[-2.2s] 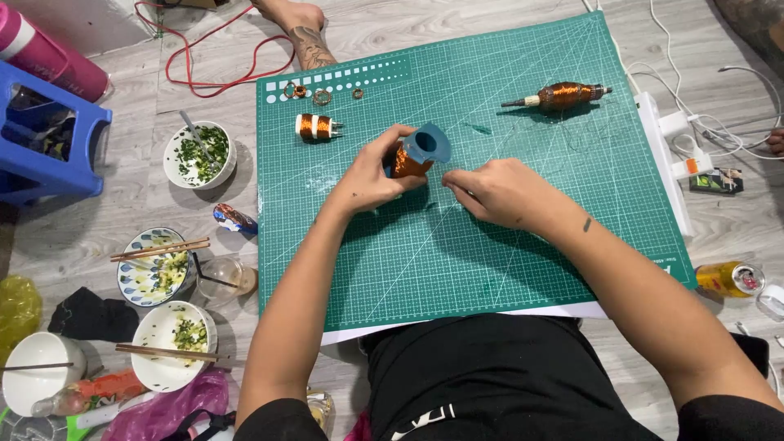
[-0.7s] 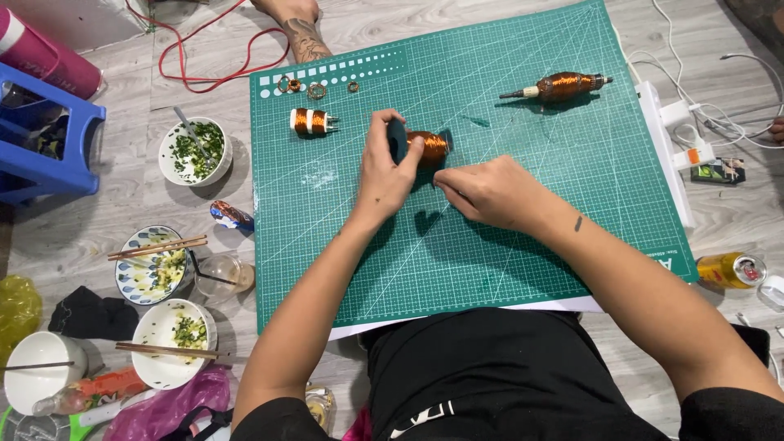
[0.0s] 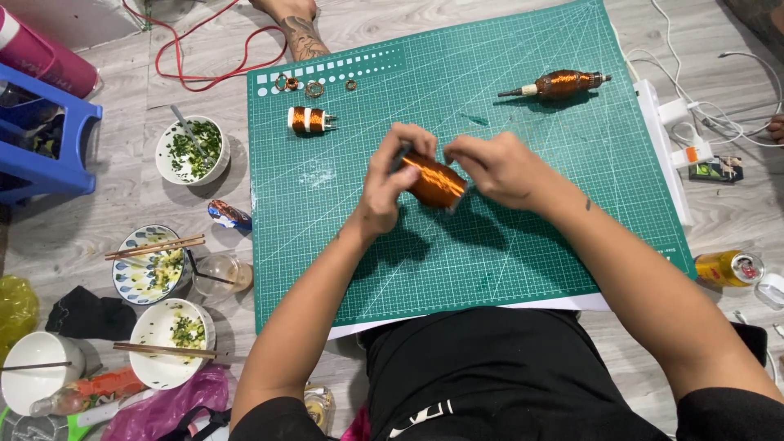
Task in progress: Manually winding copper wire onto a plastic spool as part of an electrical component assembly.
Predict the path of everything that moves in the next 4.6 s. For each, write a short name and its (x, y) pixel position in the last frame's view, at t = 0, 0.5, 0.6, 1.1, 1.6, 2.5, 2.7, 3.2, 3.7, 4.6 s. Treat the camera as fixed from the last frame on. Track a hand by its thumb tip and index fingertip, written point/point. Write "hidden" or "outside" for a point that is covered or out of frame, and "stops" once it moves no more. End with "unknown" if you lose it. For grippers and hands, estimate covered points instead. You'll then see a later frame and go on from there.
blue plastic spool of copper wire: (431, 179) (424, 164) (428, 170) (437, 165) (431, 155) (428, 150) (431, 143) (416, 137) (409, 124) (417, 106)
left hand: (418, 171)/(427, 154) (416, 153)/(414, 140) (422, 161)/(420, 146) (442, 190)/(447, 134) (445, 166)/(419, 118) (439, 153)/(434, 128) (439, 139)/(442, 119) (453, 151)/(442, 135) (432, 148)/(429, 128) (445, 121)/(418, 117)
right hand: (460, 152)/(447, 159) (450, 174)/(449, 181) (455, 167)/(454, 176) (464, 149)/(451, 145) (464, 139)/(453, 138) (473, 132)/(466, 130) (476, 128)/(471, 126) (458, 138)/(458, 126) (447, 125)/(447, 110) (450, 129)/(444, 106)

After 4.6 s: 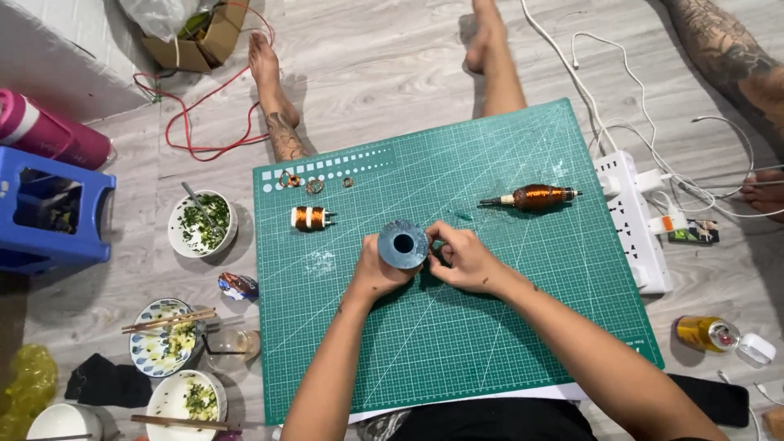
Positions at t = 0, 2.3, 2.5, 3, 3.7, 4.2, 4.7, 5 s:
left hand: (426, 259)/(404, 255) (416, 273)/(405, 266) (415, 271)/(409, 258) (422, 266)/(414, 250) (420, 266)/(410, 253) (431, 267)/(418, 263) (434, 276)/(429, 268) (434, 277)/(428, 266)
right hand: (431, 260)/(425, 245) outside (583, 431)/outside (573, 296)/(594, 255) (574, 302)/(600, 260) (505, 296)/(497, 266) (439, 285)/(435, 284) (447, 280)/(438, 270)

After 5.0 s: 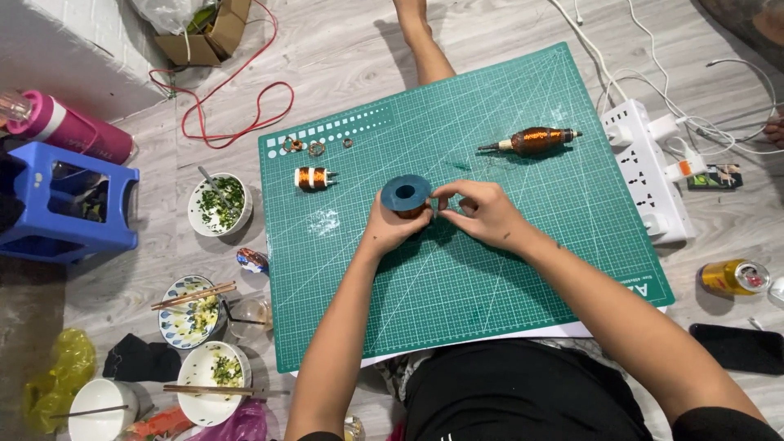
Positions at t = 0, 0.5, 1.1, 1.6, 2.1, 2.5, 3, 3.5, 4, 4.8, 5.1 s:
blue plastic spool of copper wire: (407, 197) (410, 203) (410, 201) (409, 203) (407, 200) (409, 206) (404, 199) (398, 201) (371, 202) (389, 205) (391, 219)
left hand: (433, 213)/(427, 204) (437, 221)/(431, 205) (433, 214)/(423, 204) (434, 214)/(419, 211) (429, 210)/(418, 208) (428, 218)/(419, 212) (430, 203)/(419, 204) (420, 213)/(411, 214) (389, 200)/(381, 186) (394, 187)/(395, 155) (403, 203)/(409, 180)
right hand: (444, 212)/(434, 200) (444, 218)/(444, 199) (447, 218)/(443, 199) (440, 213)/(444, 197) (438, 218)/(438, 197) (442, 211)/(444, 202) (444, 204)/(438, 201) (451, 199)/(447, 196) (425, 242)/(426, 245) (463, 175)/(459, 179) (467, 171)/(458, 174)

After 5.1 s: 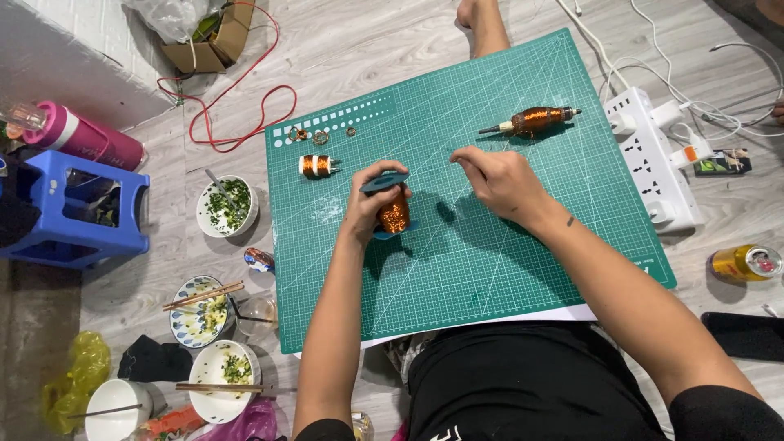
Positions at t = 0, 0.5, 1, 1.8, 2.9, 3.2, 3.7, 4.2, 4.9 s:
blue plastic spool of copper wire: (391, 206) (362, 184) (404, 164) (403, 166) (426, 183) (407, 179) (404, 182) (389, 177) (398, 181)
left hand: (402, 189)/(408, 167) (345, 157)/(371, 139) (398, 157)/(384, 141) (394, 156)/(384, 148) (440, 194)/(429, 178) (433, 195)/(424, 176) (436, 198)/(427, 187) (412, 179)/(399, 168) (420, 190)/(411, 172)
right hand: (464, 154)/(455, 157) (457, 163)/(449, 165) (441, 210)/(436, 210) (439, 201)/(442, 205) (458, 177)/(452, 176) (444, 181)/(440, 178) (456, 167)/(444, 172) (452, 176)/(441, 168) (471, 151)/(457, 139)

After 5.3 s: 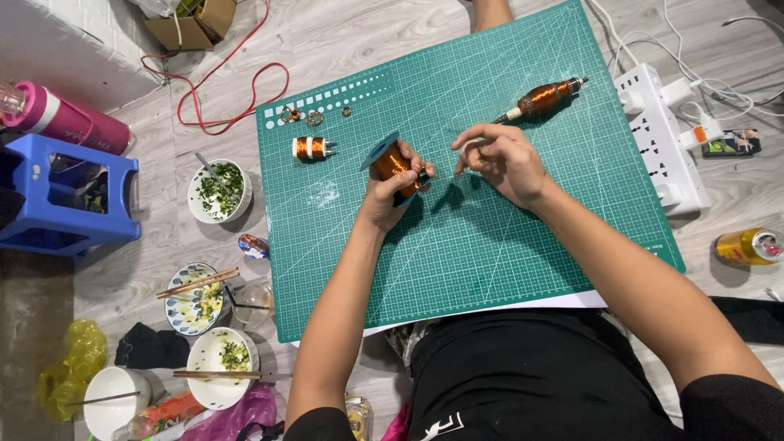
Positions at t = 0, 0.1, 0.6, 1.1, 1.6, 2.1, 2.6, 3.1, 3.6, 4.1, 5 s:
blue plastic spool of copper wire: (392, 164) (391, 165) (389, 165) (399, 168) (403, 172) (409, 179) (416, 179) (393, 170) (394, 166) (405, 171) (408, 161)
left hand: (416, 172)/(406, 155) (416, 172)/(405, 154) (412, 174)/(401, 156) (428, 180)/(415, 161) (432, 190)/(429, 160) (436, 196)/(428, 178) (444, 203)/(438, 185) (422, 181)/(413, 165) (428, 179)/(414, 164) (435, 190)/(427, 177) (441, 182)/(432, 162)
right hand: (484, 146)/(454, 140) (493, 142)/(458, 141) (500, 105)/(478, 126) (508, 105)/(484, 94) (501, 107)/(483, 112) (512, 103)/(507, 119) (495, 110)/(490, 71) (495, 128)/(471, 100) (454, 150)/(446, 140) (453, 139)/(448, 138) (467, 124)/(452, 99)

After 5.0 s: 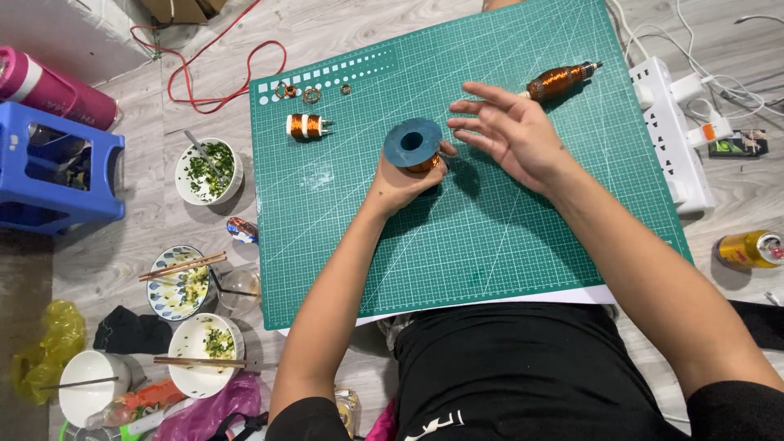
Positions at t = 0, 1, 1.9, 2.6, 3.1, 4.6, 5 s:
blue plastic spool of copper wire: (415, 149) (226, 148) (317, 134) (403, 144) (416, 162) (432, 184) (400, 156)
large copper-wound rotor with shaft: (557, 82) (589, 101) (607, 123) stops
left hand: (449, 172)/(440, 152) (285, 160)/(263, 136) (362, 151)/(338, 112) (425, 139)/(426, 150) (426, 171)/(418, 142) (430, 164)/(433, 143) (398, 141)/(388, 128)
right hand: (480, 113)/(465, 86) (741, 52)/(735, 30) (491, 149)/(487, 125) (449, 147)/(445, 152) (459, 133)/(454, 136) (464, 133)/(457, 137) (447, 169)/(430, 173)

